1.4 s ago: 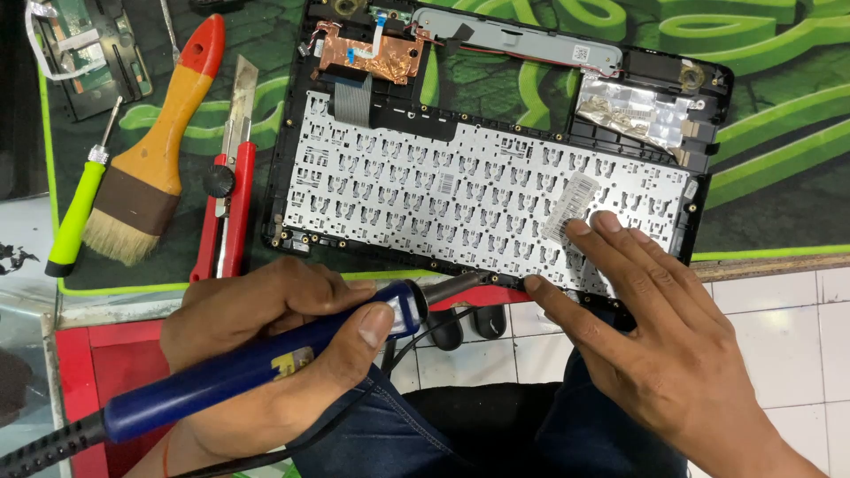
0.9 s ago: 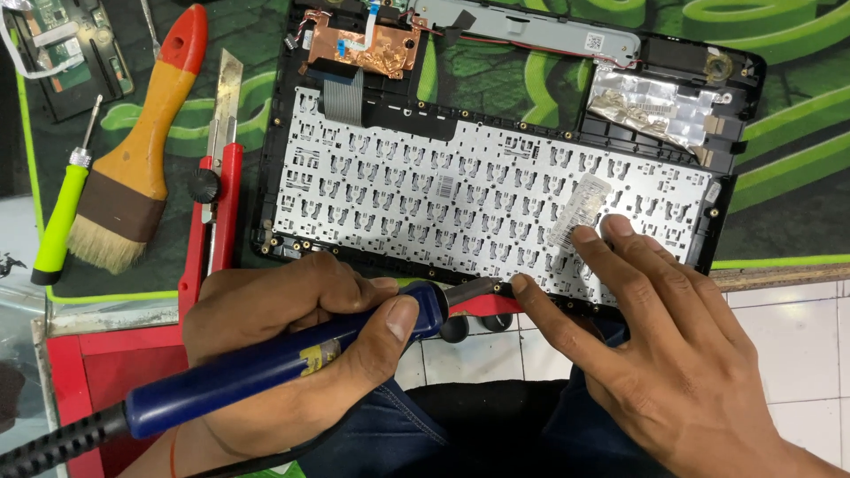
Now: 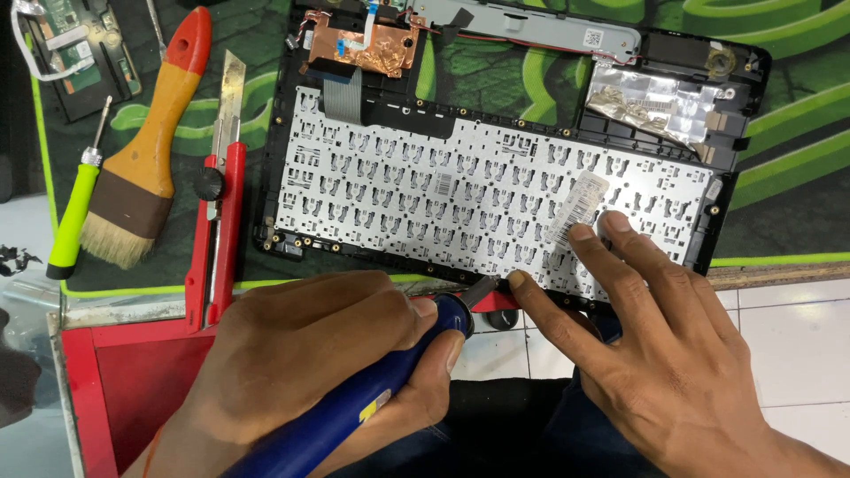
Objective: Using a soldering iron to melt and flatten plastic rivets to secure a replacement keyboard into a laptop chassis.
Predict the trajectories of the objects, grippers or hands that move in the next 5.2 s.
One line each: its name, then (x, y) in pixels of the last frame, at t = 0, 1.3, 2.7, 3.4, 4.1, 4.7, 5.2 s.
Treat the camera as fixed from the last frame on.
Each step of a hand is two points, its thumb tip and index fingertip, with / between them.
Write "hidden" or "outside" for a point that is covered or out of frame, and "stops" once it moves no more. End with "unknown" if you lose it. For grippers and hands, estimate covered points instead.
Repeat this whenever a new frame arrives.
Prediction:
blue soldering iron: (365, 396) (343, 367) (389, 403) (358, 379) (443, 392) (448, 408) (331, 367)
left hand: (458, 343)/(419, 330) (441, 321)/(377, 344) (464, 344)/(409, 379) (433, 327)/(401, 334) (498, 343)/(464, 361) (511, 358)/(477, 349) (422, 325)/(376, 337)
right hand: (564, 325)/(514, 275) (587, 334)/(536, 287) (599, 326)/(540, 286) (600, 344)/(550, 291) (590, 350)/(555, 285) (593, 347)/(553, 286) (580, 346)/(555, 293)

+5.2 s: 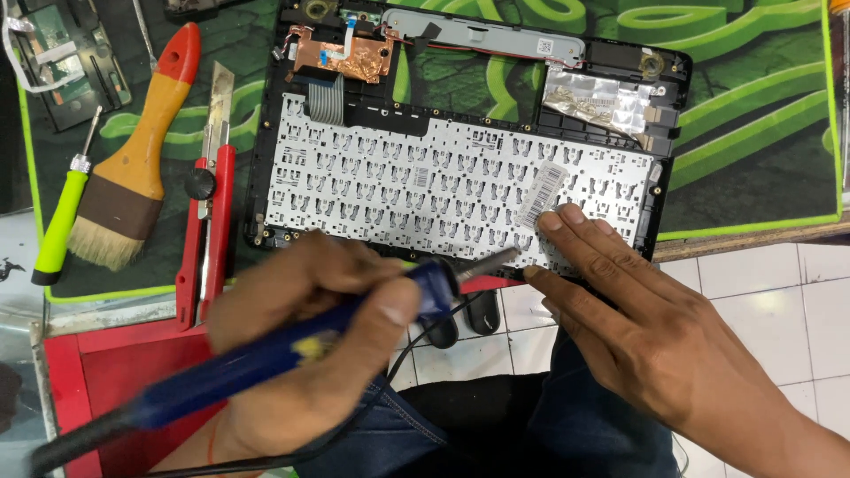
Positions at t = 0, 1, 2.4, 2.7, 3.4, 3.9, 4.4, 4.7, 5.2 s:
blue soldering iron: (325, 336) (400, 287) (389, 235) (436, 241) (416, 218) (391, 223) (375, 215) (376, 210) (382, 217)
left hand: (407, 293)/(365, 309) (456, 297)/(445, 262) (426, 188)/(399, 241) (465, 214)/(461, 200) (462, 181)/(438, 216) (428, 260)/(387, 176) (413, 227)/(369, 174) (411, 220)/(363, 181) (408, 226)/(379, 180)
right hand: (551, 318)/(525, 269) (550, 282)/(535, 252) (527, 168)/(546, 138) (522, 167)/(558, 132) (529, 163)/(560, 125) (518, 175)/(555, 139) (489, 147)/(563, 125) (519, 153)/(577, 97) (545, 149)/(562, 124)

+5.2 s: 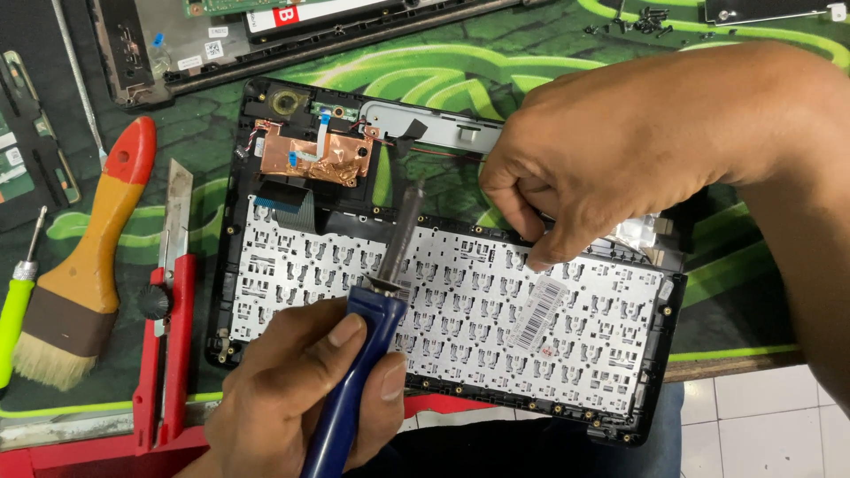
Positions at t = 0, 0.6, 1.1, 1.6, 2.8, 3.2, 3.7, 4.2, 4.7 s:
blue soldering iron: (361, 356) (428, 400) (472, 420) (416, 403) (516, 358) (488, 396) (417, 376) (462, 392) (523, 393)
left hand: (391, 362)/(359, 313) (468, 359)/(460, 373) (526, 371)/(473, 418) (493, 325)/(435, 369) (600, 389)/(550, 369) (575, 470)/(555, 382) (482, 315)/(444, 349) (526, 324)/(489, 367) (578, 321)/(532, 354)
right hand: (548, 264)/(568, 241) (560, 254)/(578, 242) (570, 261)/(594, 242) (572, 273)/(562, 248) (551, 269)/(641, 201) (591, 265)/(682, 213) (588, 267)/(687, 235) (578, 263)/(672, 238) (586, 271)/(674, 244)

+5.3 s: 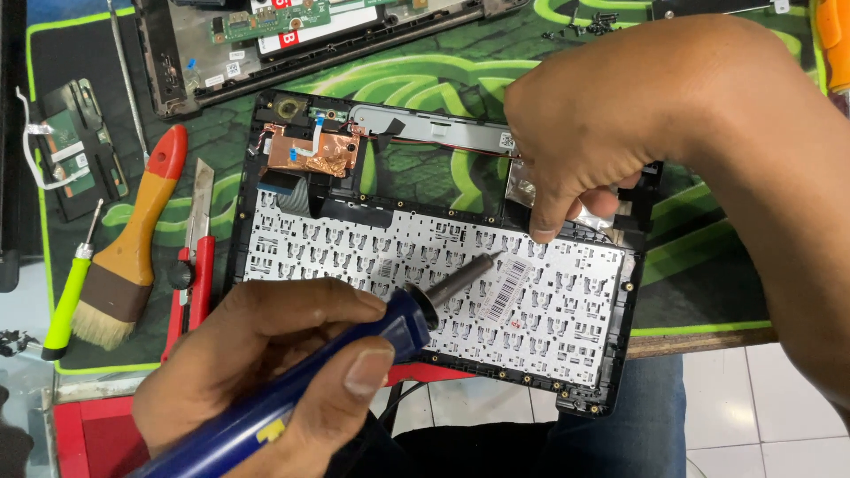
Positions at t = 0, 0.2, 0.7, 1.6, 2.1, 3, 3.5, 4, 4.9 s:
blue soldering iron: (312, 382) (317, 346) (348, 354) (372, 364) (430, 375) (439, 370) (444, 371) (335, 347) (328, 296)
left hand: (381, 344)/(367, 314) (409, 341)/(372, 290) (415, 309)/(365, 341) (406, 309)/(378, 295) (463, 370)/(429, 370) (473, 370)/(443, 351) (470, 371)/(463, 354) (382, 309)/(353, 322) (378, 255)/(341, 300)
right hand: (537, 245)/(616, 212) (542, 243)/(616, 224) (504, 249)/(585, 226) (503, 250)/(570, 227) (511, 249)/(580, 221) (517, 253)/(581, 220) (515, 257)/(579, 224) (514, 258)/(580, 223) (520, 253)/(581, 226)

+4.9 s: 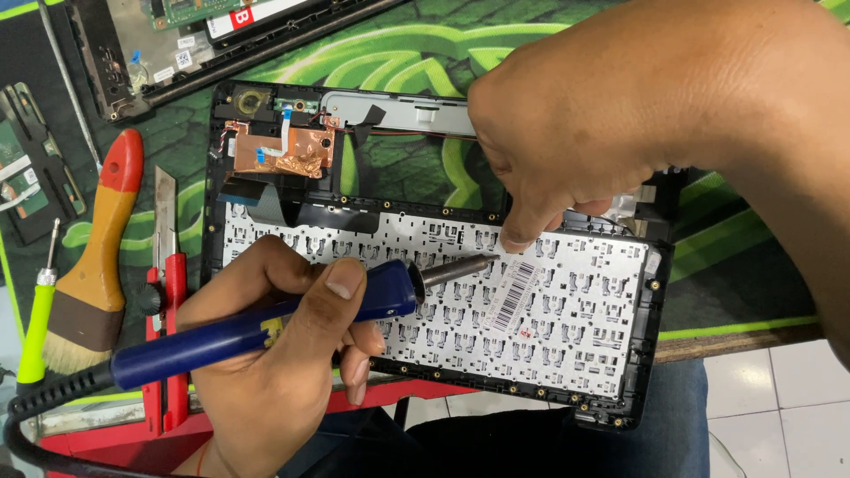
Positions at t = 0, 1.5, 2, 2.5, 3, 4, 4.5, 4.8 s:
blue soldering iron: (292, 320) (372, 397) (309, 373) (288, 303) (277, 313) (290, 382) (298, 408) (331, 406)
left hand: (348, 267)/(310, 321) (422, 358)/(389, 364) (376, 317)/(329, 350) (346, 254)/(313, 299) (339, 254)/(301, 306) (326, 353)/(291, 360) (357, 364)/(315, 391) (395, 356)/(348, 386)
right hand: (516, 250)/(585, 215) (516, 253)/(590, 216) (515, 251)/(588, 219) (511, 252)/(587, 220) (512, 250)/(589, 222) (536, 252)/(613, 202) (569, 228)/(575, 192) (608, 409)/(567, 288)

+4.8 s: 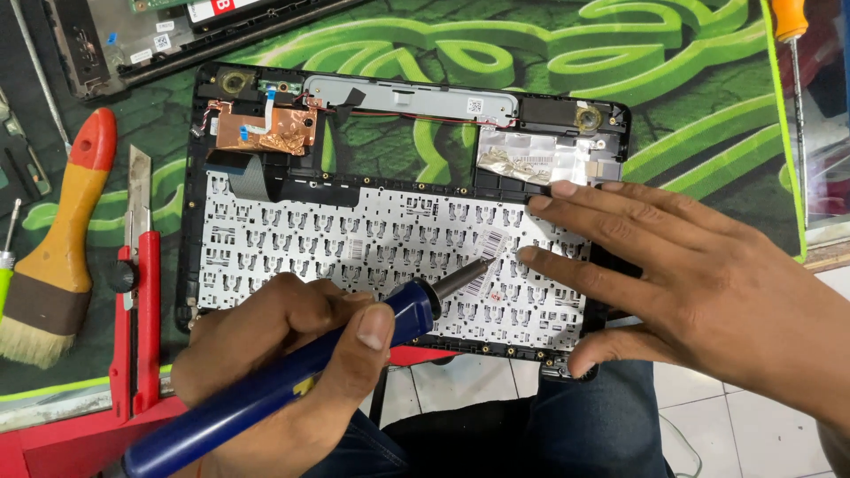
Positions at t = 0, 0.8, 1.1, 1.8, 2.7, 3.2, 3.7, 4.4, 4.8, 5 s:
blue soldering iron: (319, 361) (388, 373) (426, 378) (297, 423) (357, 444) (395, 446) (424, 468) (324, 468) (365, 467) (379, 467)
left hand: (379, 312)/(334, 346) (457, 307)/(401, 359) (500, 303)/(435, 350) (361, 363)/(302, 399) (434, 384)/(378, 418) (463, 388)/(409, 429) (502, 398)/(440, 455) (385, 408)/(333, 454) (429, 411)/(387, 457) (437, 411)/(409, 443)
right hand: (569, 365)/(531, 255) (561, 379)/(526, 264) (559, 354)/(528, 266) (548, 351)/(518, 270) (583, 406)/(520, 310) (578, 398)/(523, 311) (578, 395)/(523, 311) (571, 397)/(519, 325) (573, 398)/(522, 346) (576, 385)/(523, 350)

